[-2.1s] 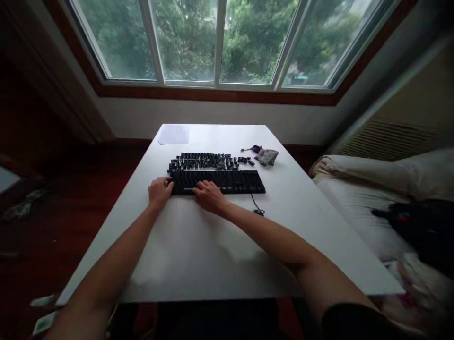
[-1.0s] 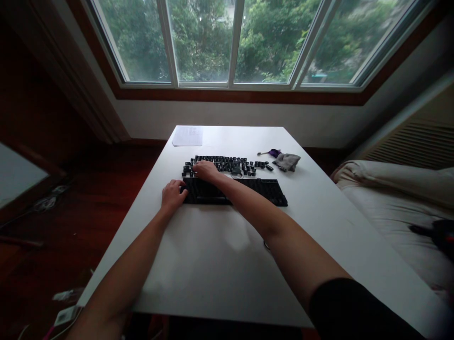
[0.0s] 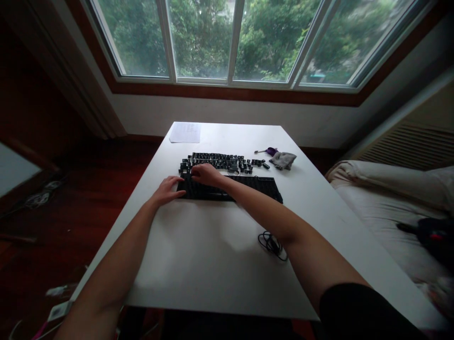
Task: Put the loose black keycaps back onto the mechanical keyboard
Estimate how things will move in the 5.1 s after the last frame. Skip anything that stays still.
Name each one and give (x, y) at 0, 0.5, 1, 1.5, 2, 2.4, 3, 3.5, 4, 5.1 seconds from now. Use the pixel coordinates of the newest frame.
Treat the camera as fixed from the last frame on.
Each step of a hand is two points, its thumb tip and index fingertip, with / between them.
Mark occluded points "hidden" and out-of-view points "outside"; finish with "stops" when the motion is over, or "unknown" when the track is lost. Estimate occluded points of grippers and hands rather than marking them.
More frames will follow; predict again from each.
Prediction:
black keycap: (191, 175) (189, 187) (190, 190) stops
black keycap: (180, 171) (180, 171) (180, 171) (180, 171) (180, 171) (185, 167) (187, 167) (184, 185) (183, 183) (183, 187)
left hand: (185, 191)/(185, 181) (186, 196)/(186, 180) (187, 196)/(186, 180) (187, 196)/(186, 180) (184, 180)/(183, 176) (191, 172)/(193, 170) (191, 172)/(194, 168) (184, 190)/(189, 188) (186, 185)/(188, 180) (184, 189)/(187, 184)
right hand: (194, 177)/(194, 176) (191, 194)/(191, 191) (192, 193)/(192, 190) (193, 196)/(192, 196) (196, 203)/(191, 196) (204, 205)/(199, 196) stops

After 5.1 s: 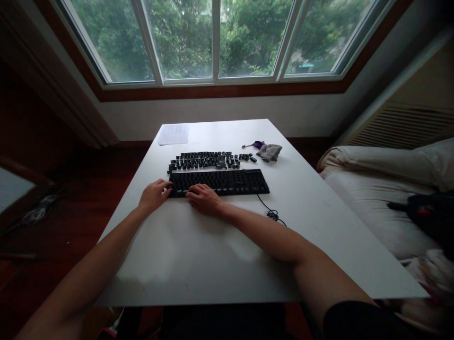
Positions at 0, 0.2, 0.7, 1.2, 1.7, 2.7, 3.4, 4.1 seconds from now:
left hand: (171, 189)/(173, 185) (171, 189)/(174, 185) (173, 193)/(177, 190) (173, 193)/(176, 191) (168, 187)/(171, 185) (174, 193)/(178, 193) (172, 198)/(176, 192) (163, 178)/(165, 175)

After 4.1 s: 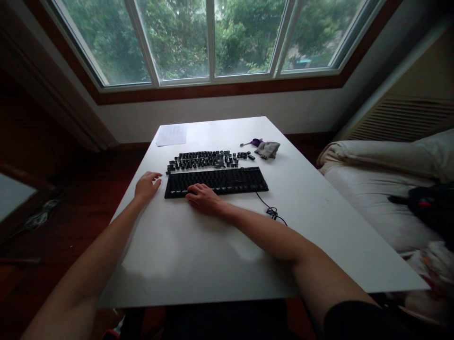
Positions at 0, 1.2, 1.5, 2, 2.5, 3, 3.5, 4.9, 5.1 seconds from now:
left hand: (160, 179)/(162, 176) (164, 191)/(167, 188) (167, 194)/(170, 191) (166, 194)/(169, 191) (167, 194)/(171, 190) (167, 194)/(170, 191) stops

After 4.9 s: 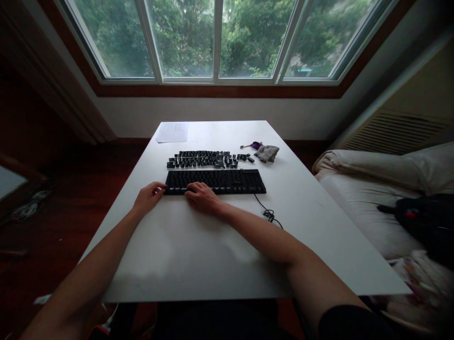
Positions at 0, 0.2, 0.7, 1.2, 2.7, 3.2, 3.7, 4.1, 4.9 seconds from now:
left hand: (164, 190)/(166, 187) (164, 190)/(166, 187) (162, 189)/(162, 186) (163, 190)/(164, 187) (164, 192)/(168, 189) (165, 192)/(168, 190) (182, 189)/(184, 190) (189, 190)/(192, 186) (175, 175)/(177, 177)
right hand: (189, 200)/(186, 196) (188, 199)/(186, 196) (189, 199)/(186, 196) (189, 200)/(186, 196) (189, 199)/(185, 196) (192, 200)/(188, 196) (197, 199)/(194, 192) (229, 191)/(228, 190) (258, 196)/(255, 189)

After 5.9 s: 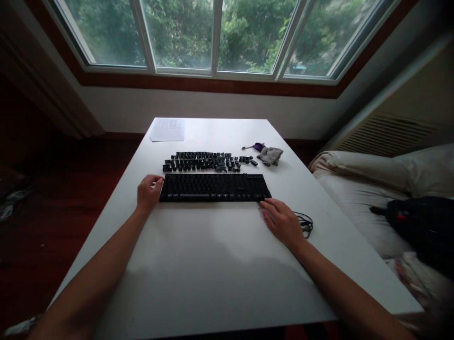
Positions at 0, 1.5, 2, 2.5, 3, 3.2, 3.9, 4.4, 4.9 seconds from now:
wide black keycap: (167, 168) (163, 172) (160, 179) (166, 182) (165, 184) (165, 186) stops
left hand: (160, 180)/(163, 180) (162, 176)/(164, 172) (162, 181)/(163, 176) (168, 186)/(171, 179) (164, 189)/(165, 183) stops
right hand: (265, 213)/(260, 203) (210, 204)/(207, 193) (212, 202)/(209, 191) (209, 193)/(206, 188) (178, 187)/(177, 184) (172, 187)/(173, 184) (169, 190)/(170, 188) stops

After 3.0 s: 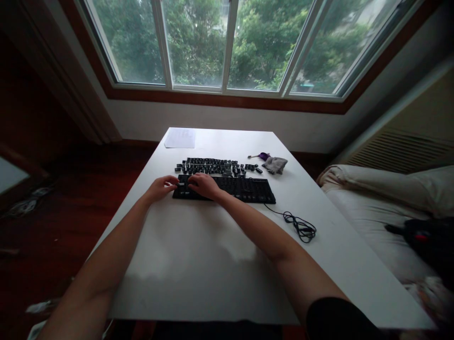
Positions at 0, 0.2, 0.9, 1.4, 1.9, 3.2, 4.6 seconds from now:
right hand: (189, 186)/(189, 183) (185, 185)/(185, 183) (182, 188)/(183, 187) (182, 188)/(182, 187) (181, 187)/(183, 186) (181, 189)/(183, 187) (199, 206)/(192, 194)

